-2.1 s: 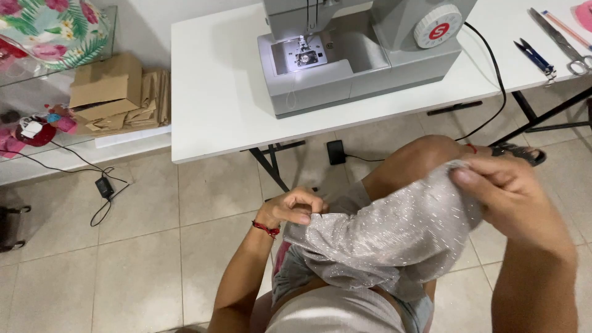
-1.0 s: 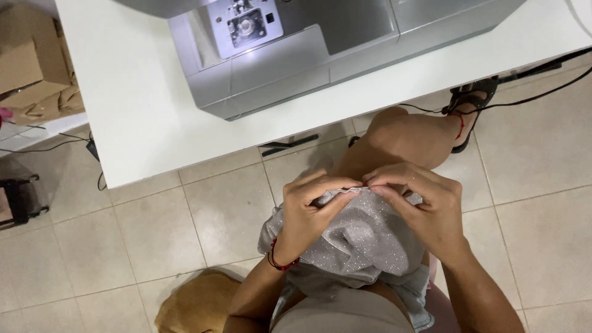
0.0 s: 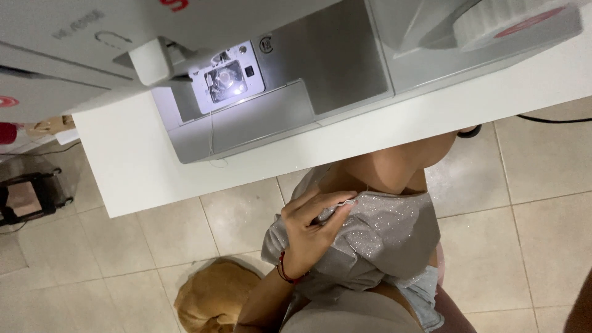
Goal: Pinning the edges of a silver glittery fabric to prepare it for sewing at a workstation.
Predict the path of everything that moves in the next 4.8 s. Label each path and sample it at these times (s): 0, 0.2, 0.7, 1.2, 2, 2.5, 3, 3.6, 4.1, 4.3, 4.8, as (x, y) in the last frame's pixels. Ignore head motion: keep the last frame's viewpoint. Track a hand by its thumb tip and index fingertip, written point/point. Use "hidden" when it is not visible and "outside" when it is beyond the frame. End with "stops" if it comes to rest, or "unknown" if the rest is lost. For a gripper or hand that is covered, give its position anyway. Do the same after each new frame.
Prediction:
silver glittery fabric: (370, 236) (359, 239) (328, 256) (326, 252) (317, 259) (315, 261) (332, 251) (329, 259) (339, 268) (346, 269) (354, 264)
blue thread snips: (501, 162) (424, 209) (355, 247) (358, 240) (349, 250) (346, 251) (385, 230) (375, 232) (385, 219) (393, 219) (430, 207)
left hand: (355, 202)/(352, 194) (340, 206)/(340, 199) (321, 218)/(326, 217) (324, 220)/(323, 217) (319, 218)/(319, 221) (321, 224)/(318, 227) (312, 227)/(311, 224) (328, 231)/(324, 222) (352, 218)/(351, 216) (357, 218)/(353, 218) (372, 215)/(378, 211)
right hand: (549, 116)/(558, 111) (431, 214)/(426, 216) (345, 236)/(332, 239) (351, 227)/(340, 225) (340, 234)/(328, 239) (337, 238)/(332, 247) (354, 212)/(356, 210) (346, 223)/(340, 216) (356, 202)/(356, 201) (364, 204)/(368, 204) (402, 189)/(400, 187)

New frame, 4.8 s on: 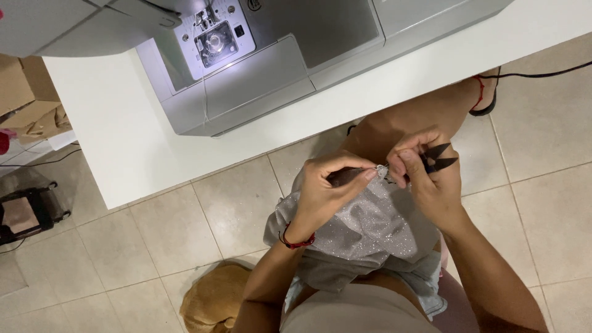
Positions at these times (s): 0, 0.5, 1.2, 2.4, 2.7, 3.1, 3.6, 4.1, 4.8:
silver glittery fabric: (361, 227) (360, 227) (366, 224) (362, 229) (360, 233) (360, 233) (373, 225) stops
blue thread snips: (431, 161) (429, 158) (439, 161) (419, 179) (420, 178) (415, 170) hidden hidden hidden
right hand: (402, 147)/(399, 145) (399, 144)/(397, 143) (403, 156)/(400, 142) (383, 165)/(383, 161) (396, 160)/(393, 159) (393, 156)/(396, 159) unknown

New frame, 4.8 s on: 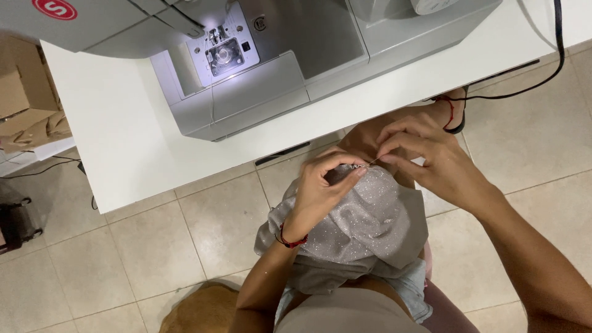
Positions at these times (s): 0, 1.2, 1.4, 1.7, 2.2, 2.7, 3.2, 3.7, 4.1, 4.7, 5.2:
silver glittery fabric: (356, 222) (353, 228) (351, 232) (350, 230) (349, 236) (350, 234) (347, 226) (340, 230) (341, 226) (340, 233) (360, 223)
left hand: (364, 173)/(366, 164) (367, 174)/(365, 166) (365, 177)/(361, 172) (361, 180)/(359, 174) (371, 178)/(370, 172) (363, 180)/(361, 173) (357, 164)/(358, 158) (359, 159)/(361, 154) (351, 160)/(355, 152) (347, 158)/(342, 149) (326, 158)/(337, 160)
right hand: (383, 160)/(379, 154) (380, 144)/(378, 145) (375, 149)/(378, 148) (374, 152)/(376, 150) (382, 153)/(385, 151) (388, 146)/(391, 145) (389, 132)/(392, 126) (367, 161)/(375, 158) (383, 161)/(385, 161) (349, 172)/(355, 172) unknown

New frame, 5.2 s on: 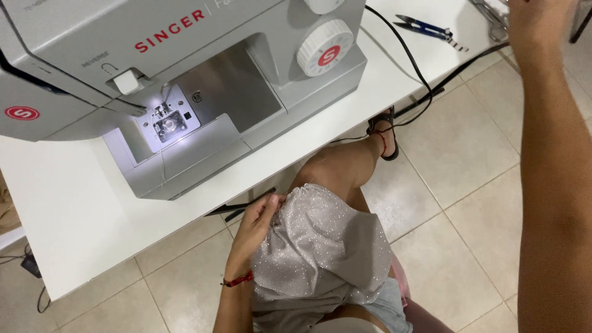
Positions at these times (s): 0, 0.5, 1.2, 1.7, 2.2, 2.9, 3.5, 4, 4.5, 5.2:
silver glittery fabric: (319, 250) (303, 242) (283, 269) (280, 279) (281, 278) (281, 278) (279, 280) (292, 271) (292, 267) (306, 257)
left hand: (276, 196)/(289, 197) (276, 214)/(284, 211) (282, 229)/(287, 222) (273, 240)/(276, 232) (268, 239)/(272, 232) (256, 253)/(260, 246) (250, 247)/(255, 244) (235, 270)/(238, 265) (236, 271)/(237, 263) (243, 249)/(252, 246)

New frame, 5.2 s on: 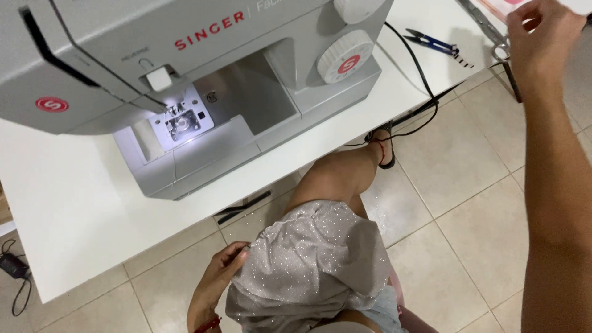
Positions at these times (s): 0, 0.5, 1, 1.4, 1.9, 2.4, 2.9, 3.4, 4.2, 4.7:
silver glittery fabric: (310, 264) (303, 243) (295, 262) (289, 280) (283, 282) (298, 275) (291, 286) (280, 301) (284, 299) (330, 299)
left hand: (246, 253)/(255, 250) (246, 242)/(254, 241) (265, 236)/(267, 236) (256, 254)/(262, 248) (249, 258)/(256, 250) (256, 258)/(262, 255) (257, 251)/(262, 251) (264, 269)/(267, 270) (270, 280)/(271, 281) outside

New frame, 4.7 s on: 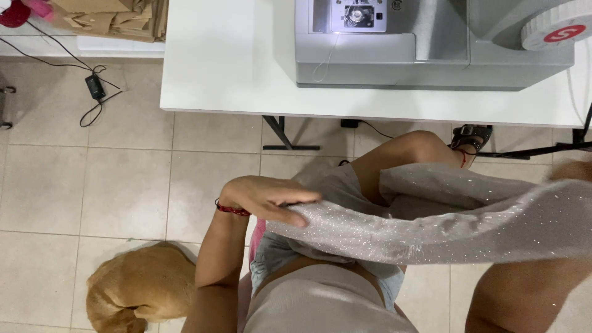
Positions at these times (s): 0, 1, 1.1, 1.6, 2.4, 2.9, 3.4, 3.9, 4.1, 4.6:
silver glittery fabric: (416, 227) (364, 214) (361, 214) (368, 220) (365, 204) (364, 199) (364, 197) (375, 201) stops
left hand: (304, 225)/(319, 220) (334, 202)/(335, 201) (343, 204)/(344, 202) (355, 196)/(355, 195) (369, 137)/(369, 147) (325, 141)/(323, 131) (273, 102)/(266, 85) (391, 164)/(393, 167) stops

